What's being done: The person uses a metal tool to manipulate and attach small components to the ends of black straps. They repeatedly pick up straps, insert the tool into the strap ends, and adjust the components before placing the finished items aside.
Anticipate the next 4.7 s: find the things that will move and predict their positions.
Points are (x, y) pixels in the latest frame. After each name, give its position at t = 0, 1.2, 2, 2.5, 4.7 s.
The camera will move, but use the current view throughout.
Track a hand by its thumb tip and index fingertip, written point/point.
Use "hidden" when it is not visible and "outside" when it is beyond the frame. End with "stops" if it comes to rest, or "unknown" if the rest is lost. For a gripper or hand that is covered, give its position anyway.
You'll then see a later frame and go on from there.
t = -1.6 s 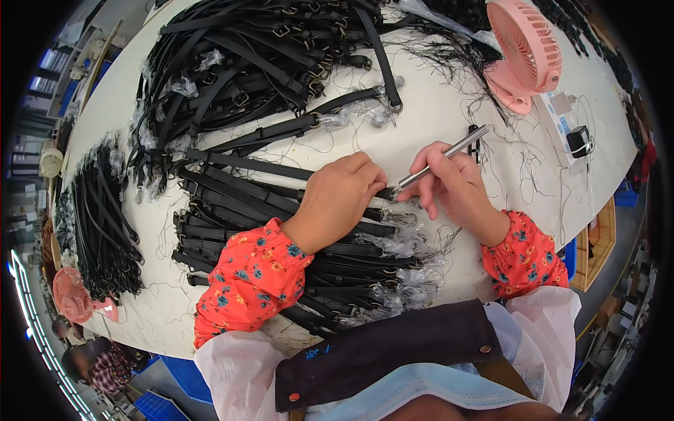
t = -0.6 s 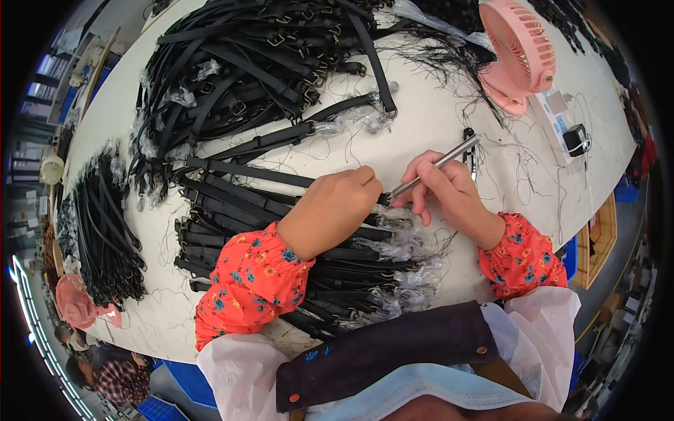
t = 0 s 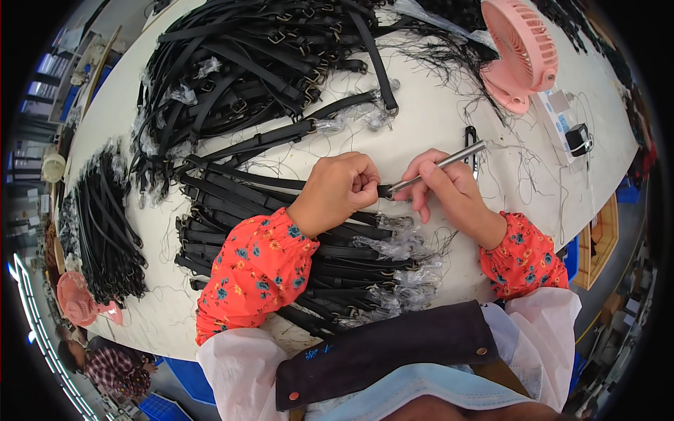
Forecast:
silver pen-shaped metal tool: (437, 166) (436, 172) (432, 180) stops
right hand: (424, 162)/(406, 183) (419, 172)/(400, 185) (410, 183)/(394, 191) (410, 183)/(394, 191) (412, 177)/(396, 189)

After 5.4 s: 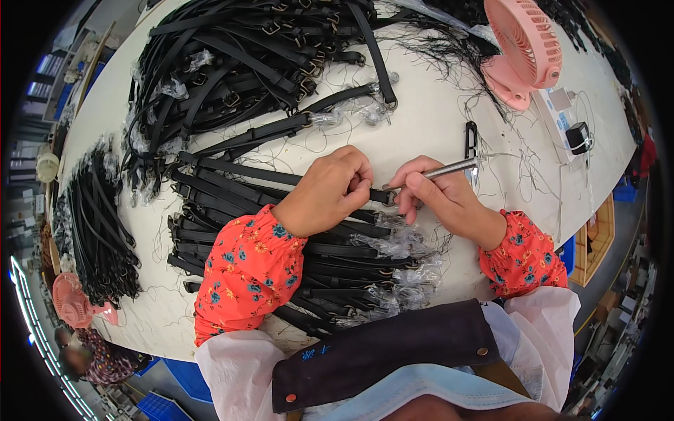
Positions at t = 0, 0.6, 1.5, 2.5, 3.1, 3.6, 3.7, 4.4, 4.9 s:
silver pen-shaped metal tool: (432, 174) (436, 167) (440, 166) (443, 159) (443, 161) (441, 161) (441, 161) (441, 160) (416, 182)
black strap with metal clasp: (289, 179) (289, 178) (278, 176) (285, 164) (285, 171) (289, 170) (288, 170) (289, 172) (282, 165)
left hand: (363, 185)/(365, 180) (368, 187)/(369, 182) (355, 200)/(360, 183) (362, 185)/(367, 169) (357, 192)/(357, 177) (354, 188)/(362, 182) (356, 184)/(360, 178) (357, 187)/(359, 180) (357, 195)/(357, 180)
right hand: (411, 175)/(394, 187) (419, 167)/(399, 180) (422, 164)/(400, 169) (431, 157)/(404, 152) (429, 159)/(404, 155) (427, 160)/(401, 157) (427, 160)/(401, 157) (426, 159)/(402, 155) (399, 185)/(390, 173)

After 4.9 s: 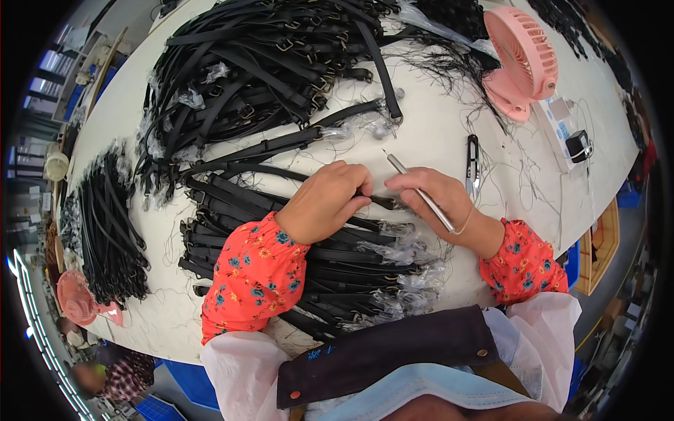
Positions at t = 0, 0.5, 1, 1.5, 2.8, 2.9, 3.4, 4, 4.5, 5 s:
silver pen-shaped metal tool: (420, 193) (437, 182) (428, 196) (426, 199) (441, 171) (437, 174) (434, 173) (432, 174) (431, 177) (429, 180)
black strap with metal clasp: (294, 176) (299, 193) (303, 189) (303, 187) (297, 182) stops
left hand: (364, 206)/(364, 190) (382, 203)/(382, 183) (384, 206)/(384, 190) (381, 206)/(384, 195) (372, 198)/(370, 188) (373, 196)/(369, 188) unknown
right hand: (403, 195)/(396, 184) (412, 189)/(410, 174) (410, 194)/(405, 182) (409, 197)/(402, 183) (428, 171)/(403, 177) (426, 172)/(403, 188) (419, 174)/(400, 191) (419, 174)/(401, 196) (417, 177)/(394, 190) (413, 182)/(391, 189)

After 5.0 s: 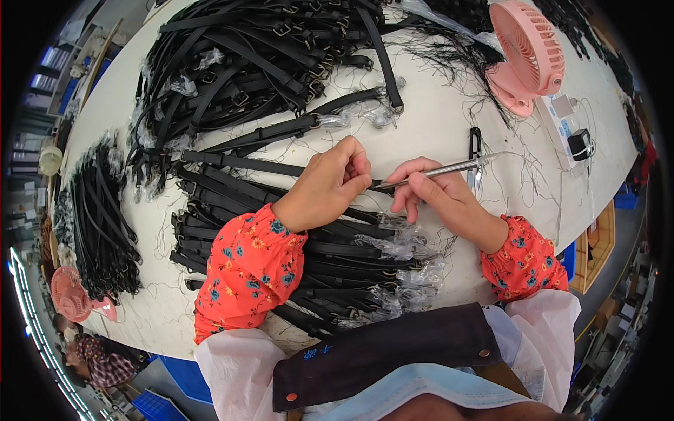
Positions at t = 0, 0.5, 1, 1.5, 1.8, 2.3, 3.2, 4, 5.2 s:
silver pen-shaped metal tool: (431, 173) (437, 170) (428, 178) (426, 177) (429, 180) (420, 188) (432, 172) (416, 213) (426, 180)
black strap with metal clasp: (291, 171) (290, 172) (288, 171) (289, 172) (285, 169) (289, 169) (280, 168) (307, 208) (275, 192)
black strap with metal clasp: (260, 134) (260, 134) (260, 134) (260, 134) (260, 134) (260, 134) (260, 134) (260, 134) (303, 164)
left hand: (367, 181)/(358, 171) (365, 180)/(356, 169) (365, 177)/(356, 166) (366, 175)/(356, 165) (362, 181)/(354, 163) (363, 208)/(354, 186) (346, 155)/(346, 155) (327, 157)/(326, 141) (324, 163)/(316, 149)
right hand: (414, 174)/(390, 181) (421, 171)/(395, 170) (412, 182)/(388, 183) (410, 181)/(387, 182) (407, 188)/(396, 171) (402, 195)/(396, 176) (413, 171)/(406, 158) (398, 221)/(389, 217) (408, 180)/(401, 170)

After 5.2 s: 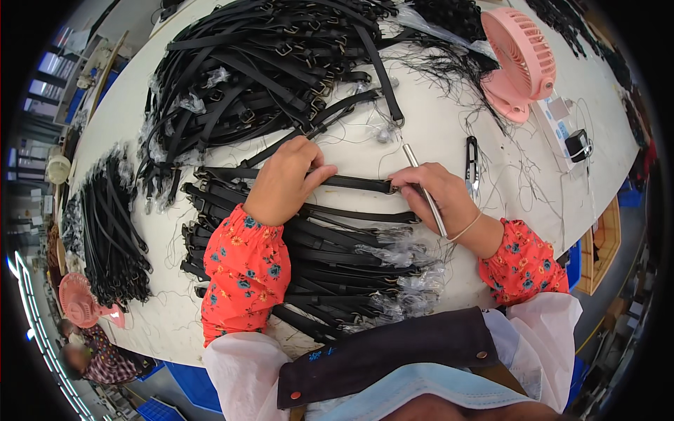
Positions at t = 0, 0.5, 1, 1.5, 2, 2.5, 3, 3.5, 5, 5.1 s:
silver pen-shaped metal tool: (424, 189) (426, 188) (431, 188) (443, 179) (430, 179) (429, 180) (433, 178) (433, 178) (448, 166) (444, 174)
black strap with metal clasp: (307, 178) (300, 179) (299, 183) (294, 182) (295, 182) (294, 181) (295, 181) stops
left hand: (328, 176)/(319, 163) (382, 205)/(387, 176) (388, 201)/(387, 193) (369, 181)/(363, 185) (370, 182)/(368, 186) (370, 183)/(367, 185) (371, 194)/(366, 195) (371, 201)/(367, 200) (374, 208)/(376, 189) (371, 204)/(373, 187)
right hand: (408, 190)/(400, 181) (410, 190)/(404, 182) (406, 199)/(403, 185) (425, 172)/(404, 170) (411, 182)/(395, 191) (409, 184)/(394, 192) (413, 178)/(397, 185) (413, 178)/(396, 186) (434, 164)/(410, 168) (427, 174)/(404, 179)

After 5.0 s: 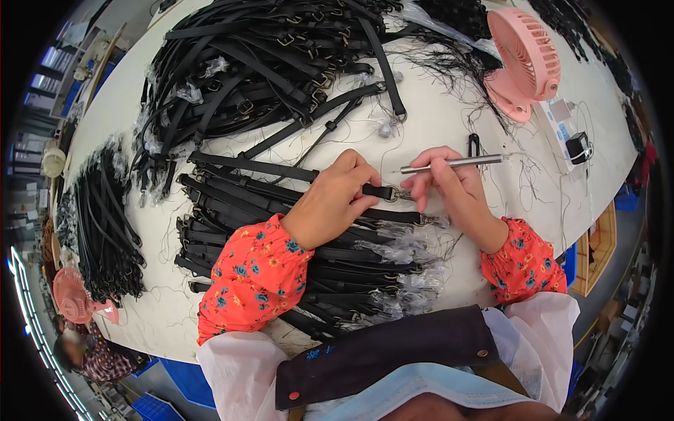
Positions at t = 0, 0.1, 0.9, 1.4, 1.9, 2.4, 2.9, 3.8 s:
silver pen-shaped metal tool: (451, 163) (447, 170) (437, 177) (437, 176) (432, 181) (433, 181) (434, 177) (429, 181)
left hand: (373, 203)/(376, 184) (370, 199)/(373, 182) (367, 198)/(365, 183) (366, 192)/(362, 185) (369, 189)/(364, 181) (363, 182)/(359, 171) (370, 186)/(370, 181) (371, 185)/(369, 179)
right hand: (437, 160)/(412, 164) (430, 170)/(406, 175) (419, 179)/(399, 185) (418, 177)/(398, 183) (411, 182)/(394, 190) (411, 183)/(394, 192) (415, 178)/(396, 184) (409, 184)/(392, 186)

